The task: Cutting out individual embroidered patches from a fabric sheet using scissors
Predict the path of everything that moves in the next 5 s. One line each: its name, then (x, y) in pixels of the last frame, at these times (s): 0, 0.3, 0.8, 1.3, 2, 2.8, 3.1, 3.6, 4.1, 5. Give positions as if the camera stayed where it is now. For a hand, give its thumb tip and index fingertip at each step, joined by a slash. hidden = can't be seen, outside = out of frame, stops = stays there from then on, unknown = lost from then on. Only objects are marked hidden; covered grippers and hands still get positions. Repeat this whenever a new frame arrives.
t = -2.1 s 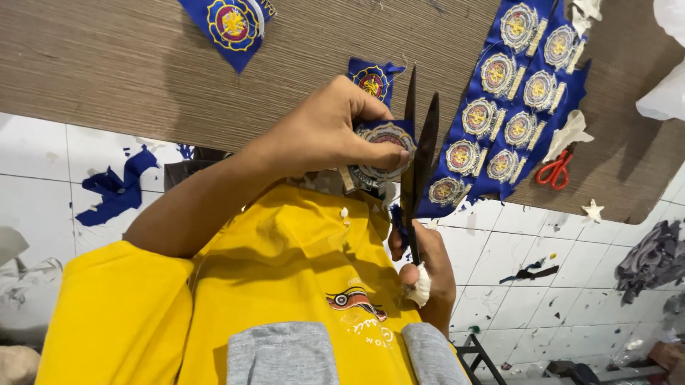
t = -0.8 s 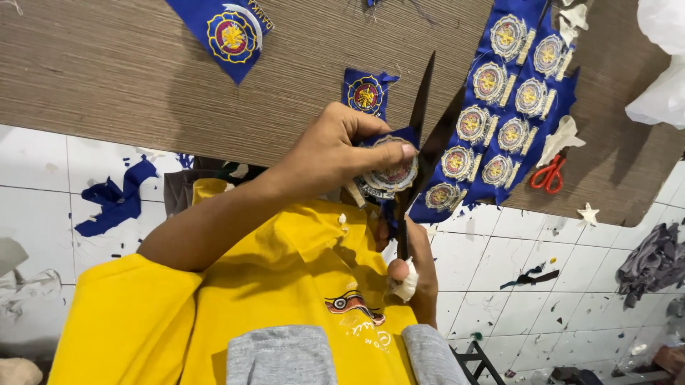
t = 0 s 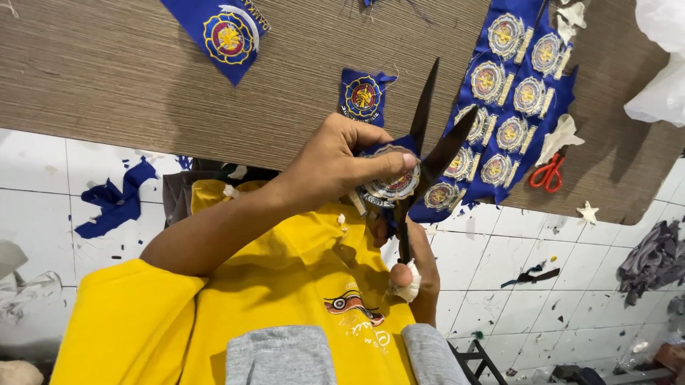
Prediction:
large black tailor scissors: (414, 184) (413, 184) (412, 176) (415, 184) (434, 193) (437, 191) (455, 192) (504, 160) (526, 129) (520, 141)
single round embroidered patch: (390, 173) (389, 171) (387, 163) (382, 158) (362, 131) (363, 128) (367, 125) (386, 188) (403, 178) (395, 158)
left hand: (413, 162)/(396, 178) (413, 160)/(395, 176) (406, 154)/(406, 153) (401, 146)/(399, 152) (376, 112)/(385, 110) (374, 107)/(385, 98) (377, 122)/(387, 98) (390, 199)/(422, 138) (395, 204)/(426, 115) (376, 151)/(376, 125)
right hand: (403, 267)/(393, 214) (403, 270)/(401, 212) (390, 230)/(385, 234) (403, 270)/(391, 243) (398, 232)/(438, 242) (404, 232)/(443, 244) (412, 226)/(439, 235) (439, 233)/(426, 208) (421, 180)/(438, 193) (408, 157)/(429, 174)

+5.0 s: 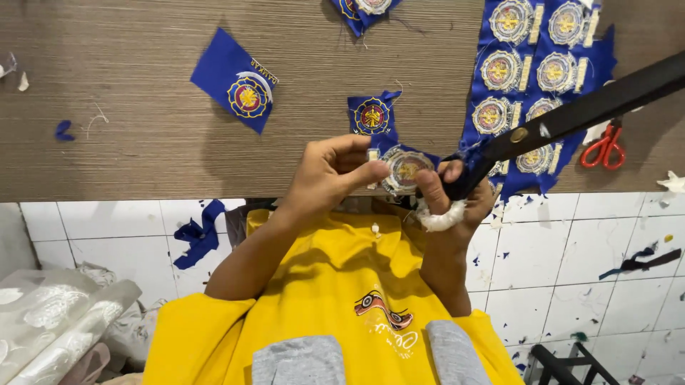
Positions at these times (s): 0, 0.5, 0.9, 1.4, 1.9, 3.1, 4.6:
large black tailor scissors: (530, 133) (525, 133) (531, 134) (531, 144) (530, 148) (402, 213) (405, 217)
single round embroidered patch: (405, 171) (401, 170) (405, 171) (401, 170) (383, 165) (359, 155) (359, 161)
left hand: (383, 169)/(382, 144) (394, 201)/(388, 154) (375, 227)/(379, 195) (397, 228)/(393, 203) (382, 172)/(376, 179) (361, 164)/(360, 164) (373, 174)/(363, 168)
right hand: (418, 168)/(442, 180) (416, 169)/(439, 181) (413, 173)/(432, 179) (417, 173)/(433, 183) (433, 167)/(448, 179) (419, 297)/(402, 270) (420, 297)/(403, 269)

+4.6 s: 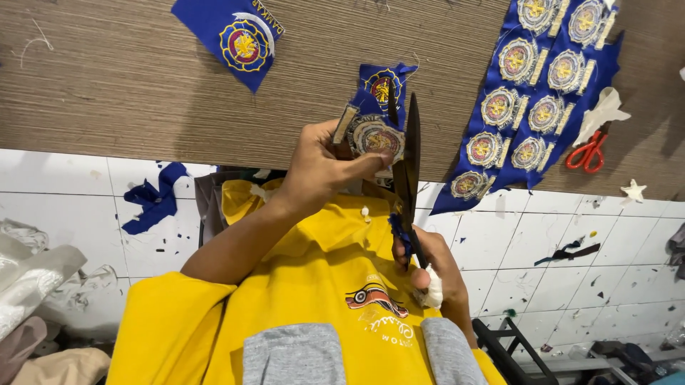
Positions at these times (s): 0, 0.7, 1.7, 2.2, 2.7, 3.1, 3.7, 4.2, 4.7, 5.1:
large black tailor scissors: (407, 203) (408, 187) (415, 190) (413, 197) (413, 184) (414, 180) (415, 184) (413, 187) (413, 184) (413, 181)
single round embroidered patch: (377, 140) (381, 145) (381, 147) (374, 148) (380, 148) (386, 150) (379, 151) (375, 146) (384, 157) (387, 160)
left hand: (391, 157)/(379, 149) (399, 159)/(385, 159) (398, 163)/(381, 162) (384, 170)/(374, 161) (394, 154)/(378, 162) (405, 154)/(381, 166) (400, 153)/(375, 166) (384, 153)/(372, 157) (404, 154)/(350, 159) (403, 152)/(372, 168)
right hand: (419, 288)/(397, 255) (414, 278)/(387, 244) (416, 279)/(403, 245) (417, 284)/(409, 250) (415, 276)/(397, 239) (413, 270)/(392, 234) (413, 274)/(400, 240) (411, 272)/(405, 243) (418, 267)/(397, 237) (413, 262)/(393, 235)

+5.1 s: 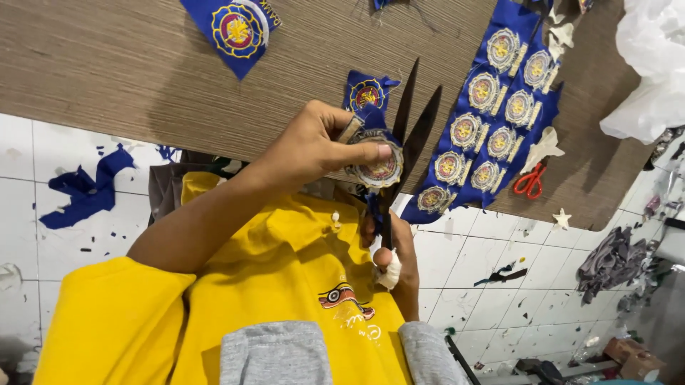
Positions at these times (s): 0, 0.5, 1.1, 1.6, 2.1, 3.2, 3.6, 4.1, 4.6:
large black tailor scissors: (393, 184) (396, 176) (375, 200) (373, 190) (376, 187) (381, 179) (381, 179) (383, 180) (386, 182)
single round embroidered patch: (375, 158) (357, 113) (344, 94) (360, 112) (369, 115) (371, 125) (376, 126) (373, 125) (380, 132)
left hand: (391, 152)/(360, 165) (371, 132)/(360, 114) (357, 113)/(337, 60) (372, 128)/(365, 108) (379, 134)/(373, 114) (384, 143)/(371, 147) (397, 145)/(379, 151) (377, 145)/(361, 153) (399, 145)/(378, 157)
right hand: (391, 259)/(367, 238) (392, 259)/(371, 232) (385, 281)/(362, 249) (383, 273)/(360, 241) (391, 269)/(367, 242) (389, 267)/(358, 233) stops

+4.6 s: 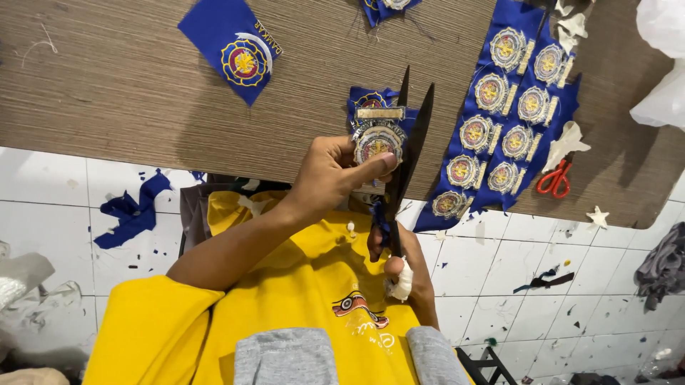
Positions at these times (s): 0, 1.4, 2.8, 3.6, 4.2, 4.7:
single round embroidered patch: (379, 144) (367, 138) (385, 149) (413, 170) (430, 175) (410, 169)
left hand: (398, 155)/(379, 168) (381, 140)/(375, 129) (387, 149)/(367, 141) (397, 155)/(403, 142) (415, 179)/(401, 180) (389, 154)/(391, 143)

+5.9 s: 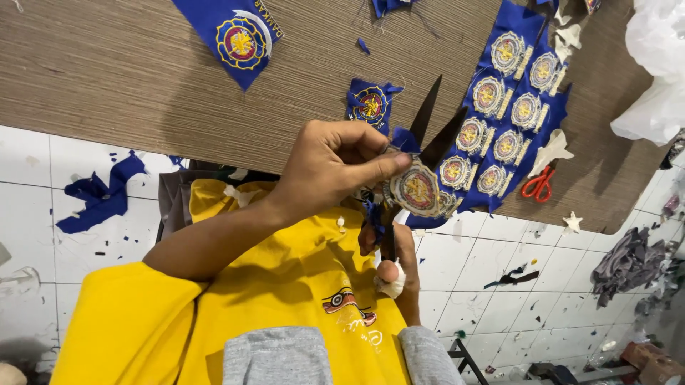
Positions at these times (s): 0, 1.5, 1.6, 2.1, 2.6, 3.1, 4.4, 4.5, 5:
single round embroidered patch: (414, 185) (416, 189) (418, 188) (372, 155) (358, 138) (358, 148) (355, 154) (355, 154) (350, 148)
left hand: (406, 163)/(390, 168) (405, 164)/(389, 172) (407, 162)/(384, 173) (379, 158)/(380, 120) (374, 153)/(356, 120) (375, 158)/(339, 134) (374, 162)/(338, 145) (374, 165)/(341, 145) (370, 165)/(358, 132)
right hand: (392, 271)/(370, 246) (374, 256)/(367, 240) (373, 254)/(366, 239) (402, 275)/(368, 255) (396, 291)/(371, 267) (390, 283)/(371, 262) stops

